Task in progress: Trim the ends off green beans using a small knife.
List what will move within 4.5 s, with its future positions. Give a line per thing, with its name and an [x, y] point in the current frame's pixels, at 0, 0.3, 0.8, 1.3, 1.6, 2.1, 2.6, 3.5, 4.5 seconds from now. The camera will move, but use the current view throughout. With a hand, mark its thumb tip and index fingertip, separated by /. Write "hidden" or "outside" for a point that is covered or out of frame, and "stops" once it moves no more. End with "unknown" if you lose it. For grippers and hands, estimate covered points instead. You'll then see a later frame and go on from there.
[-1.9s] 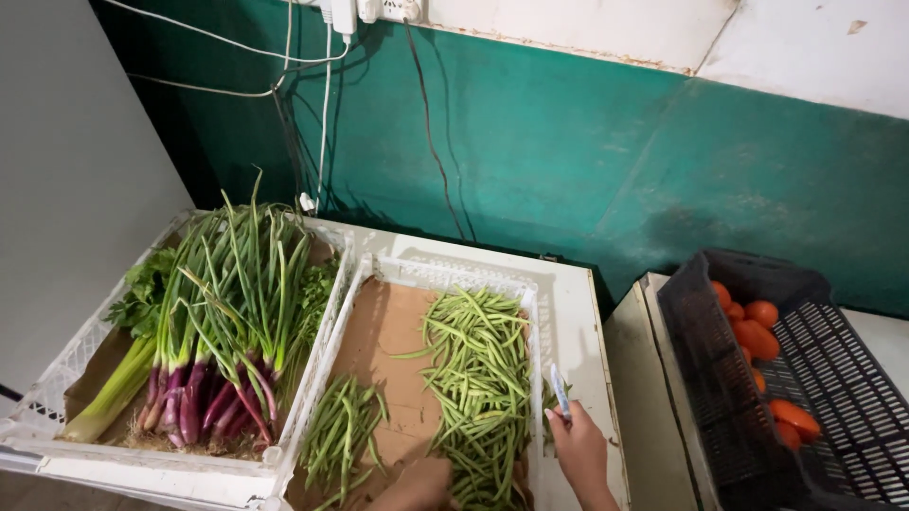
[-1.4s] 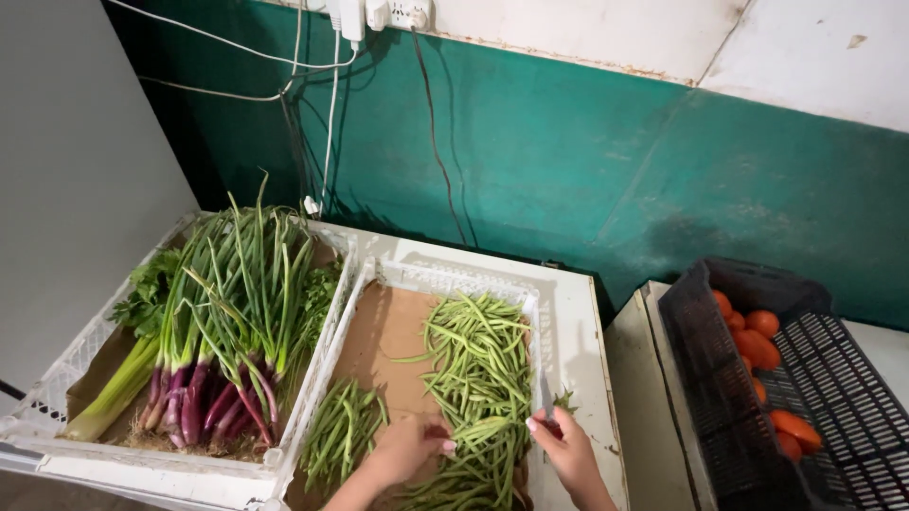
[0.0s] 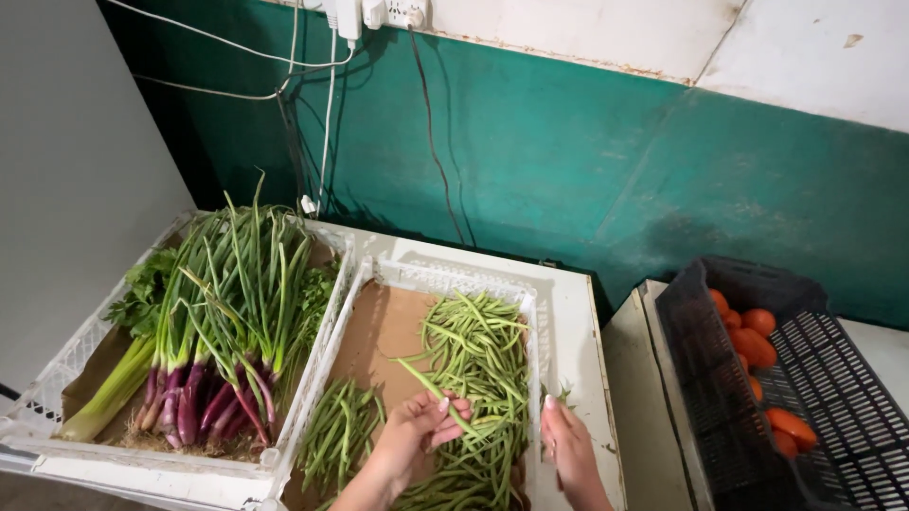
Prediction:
small knife with red handle: [544, 416] [566, 422] [528, 430] [501, 420] [499, 423] [526, 413] [590, 425] [541, 415] [524, 419]
long green bean: [433, 393] [439, 399] [438, 400] [443, 406] [445, 411] [393, 378] hidden hidden hidden
pale green bean: hidden hidden hidden hidden hidden hidden hidden [493, 431] [484, 466]
left hand: [442, 404]/[453, 399] [443, 405]/[456, 399] [450, 409]/[454, 401] [453, 413]/[459, 404] [454, 415]/[460, 407] [400, 403]/[394, 401] [335, 428]/[335, 414] [486, 435]/[484, 436] [493, 453]/[492, 466]
right hand: [551, 406]/[547, 433] [550, 421]/[559, 440] [517, 430]/[521, 431] [499, 431]/[500, 443] [502, 432]/[498, 448] [525, 428]/[527, 456] [574, 437]/[586, 438] [525, 413]/[518, 404] [497, 417]/[495, 425]

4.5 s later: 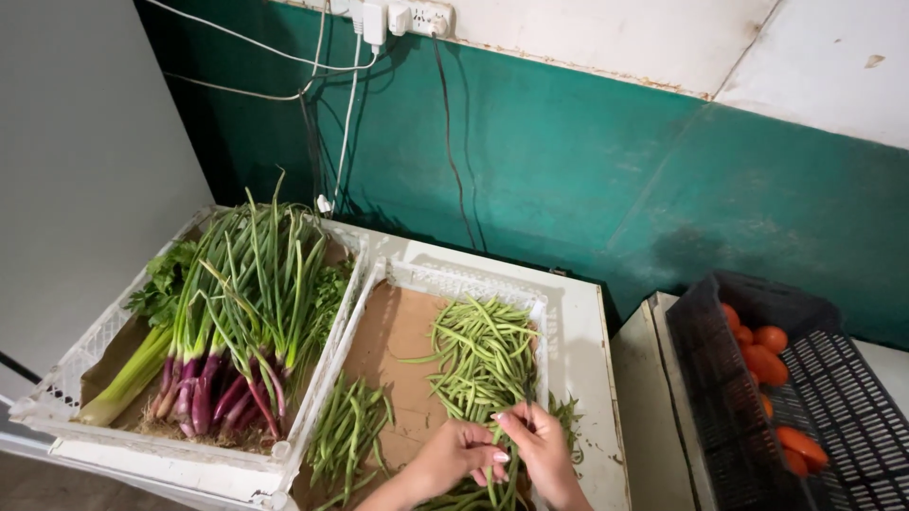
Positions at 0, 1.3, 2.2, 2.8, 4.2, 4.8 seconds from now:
small knife with red handle: [531, 420] [546, 430] [523, 443] [575, 435] [521, 436] [542, 418]
pale green bean: [490, 466] hidden [480, 423] hidden [476, 416] [461, 403]
left hand: [500, 453]/[499, 465] [442, 502]/[442, 481] [484, 428]/[483, 426] [455, 501]/[449, 470] [477, 424]/[486, 411] [452, 401]/[459, 396]
right hand: [504, 417]/[502, 425] [528, 430]/[523, 419] [492, 463]/[496, 451] [559, 435]/[567, 445] [495, 443]/[481, 442] [531, 430]/[528, 417]

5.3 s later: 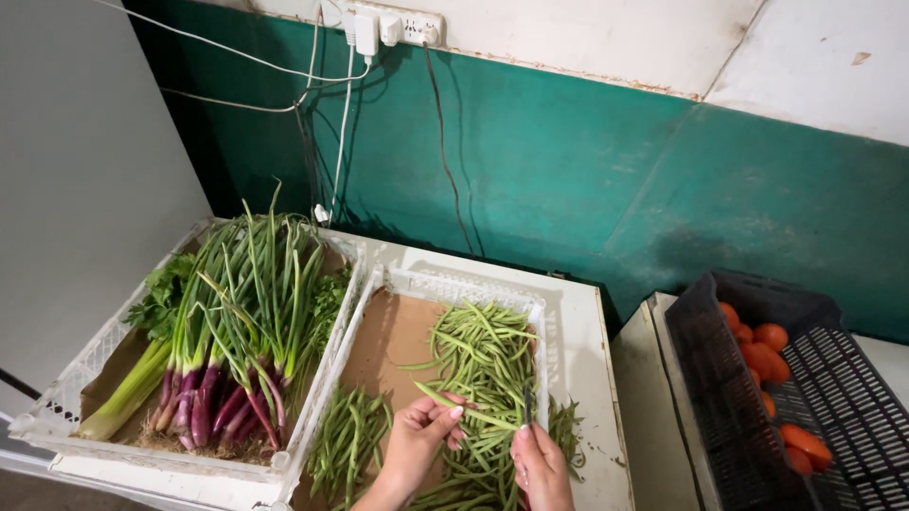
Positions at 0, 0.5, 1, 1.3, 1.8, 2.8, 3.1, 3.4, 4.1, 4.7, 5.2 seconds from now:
small knife with red handle: [528, 420] [523, 448] [573, 431] [581, 424] [571, 419] [539, 416] [521, 410] [519, 410] [570, 415] [577, 413] [547, 413]
pale green bean: [466, 412] [428, 397] hidden hidden hidden hidden hidden hidden hidden hidden hidden
small bunch of green beans: hidden hidden hidden hidden hidden [501, 441] [494, 436] [490, 437] [336, 401] hidden hidden
left hand: [455, 412]/[463, 402] [429, 396]/[442, 403] [331, 431]/[333, 420] [356, 439]/[360, 432] [444, 505]/[438, 480] [498, 466]/[503, 463] [486, 454]/[484, 442] [477, 451]/[481, 438] [333, 419]/[332, 413] [418, 490]/[414, 488] [464, 444]/[466, 448]
right hand: [521, 429]/[514, 445] [520, 439]/[521, 476] [566, 433]/[572, 438] [576, 437]/[577, 428] [560, 426]/[568, 420] [522, 419]/[510, 410] [519, 418]/[519, 435] [519, 419]/[516, 440] [563, 417]/[567, 433] [576, 421]/[578, 424] [538, 411]/[534, 410]

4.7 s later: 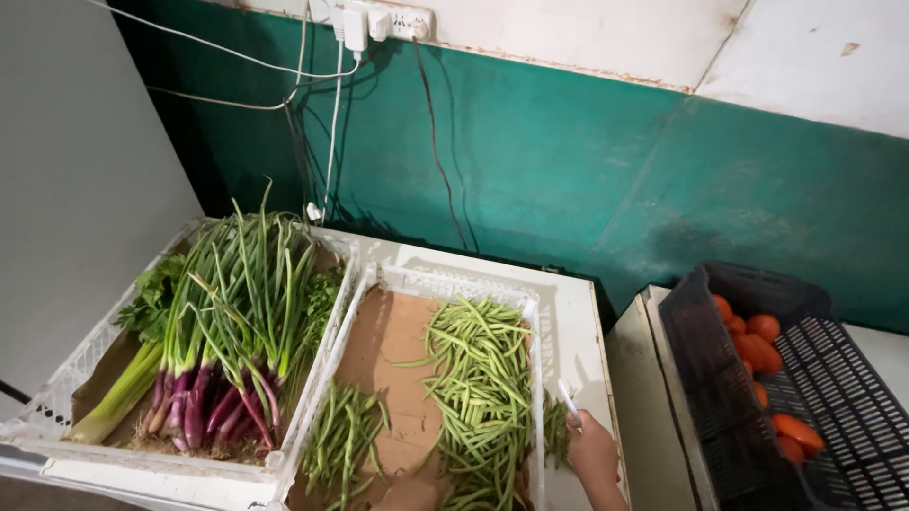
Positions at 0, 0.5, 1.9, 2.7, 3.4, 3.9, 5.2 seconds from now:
small knife with red handle: [574, 412] [544, 412] [523, 416] [588, 442] [550, 419] [563, 419] [478, 444]
handful of green beans: hidden [481, 432] [495, 441] [488, 437] [483, 433] [499, 432] [471, 453]
left hand: [415, 491]/[412, 489] [461, 445]/[463, 448] [487, 456]/[483, 471] [451, 498]/[447, 498] [453, 436]/[450, 436] [473, 439]/[474, 418] [461, 459]/[477, 427]
right hand: [572, 420]/[574, 423] [534, 411]/[531, 410] [507, 435]/[503, 427] [564, 426]/[569, 439] [535, 418]/[523, 415] [533, 418]/[522, 415] [468, 463]/[491, 454]

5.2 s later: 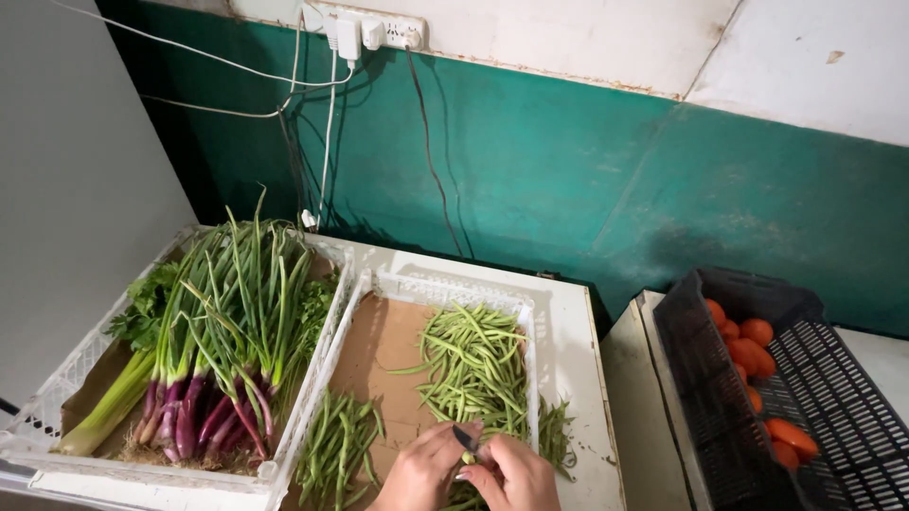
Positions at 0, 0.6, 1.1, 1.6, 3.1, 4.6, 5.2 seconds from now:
small knife with red handle: [474, 449] [473, 449] [473, 450] [471, 451] [574, 421] [522, 405] [497, 431]
left hand: [457, 464]/[473, 431] [465, 469]/[478, 431] [464, 468]/[478, 431] [455, 469]/[473, 434] [333, 404]/[340, 380] [396, 491]/[395, 490] [471, 452]/[468, 456]
right hand: [464, 467]/[487, 458] [463, 467]/[490, 462] [464, 466]/[488, 462] [466, 463]/[485, 459] [557, 434]/[577, 415] [507, 424]/[517, 401] [480, 463]/[483, 457]

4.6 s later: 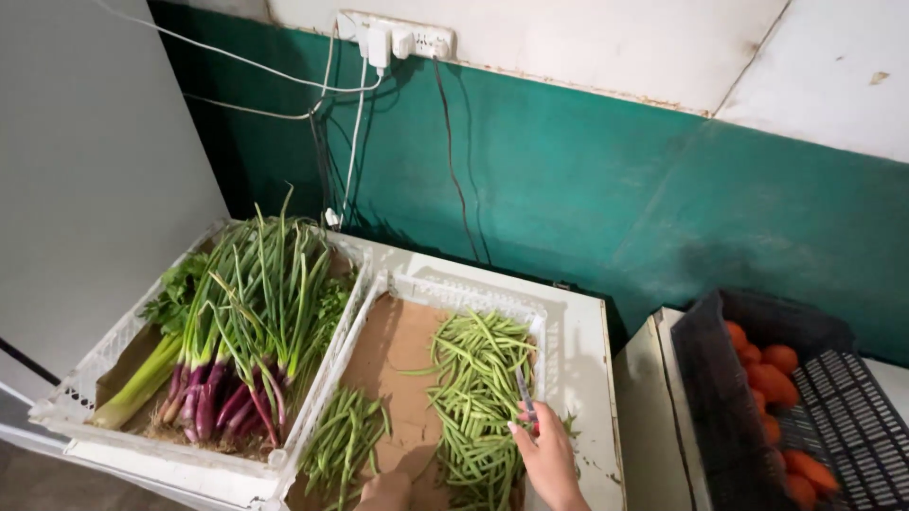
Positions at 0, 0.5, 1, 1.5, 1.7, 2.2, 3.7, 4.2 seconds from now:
small knife with red handle: [531, 412] [504, 437] [588, 450] [591, 436] [564, 425] [514, 429] [573, 428] [572, 429]
left hand: [403, 487]/[402, 486] [477, 456]/[473, 460] [426, 484]/[418, 459] outside [411, 484]/[408, 478] [485, 454]/[491, 458] [443, 492]/[436, 474] [431, 476]/[418, 448]
right hand: [514, 430]/[526, 408] [485, 467]/[489, 462] [564, 442]/[569, 444] [570, 431]/[576, 428] [550, 425]/[555, 420] [499, 447]/[493, 441] [566, 427]/[576, 437] [559, 435]/[570, 425]

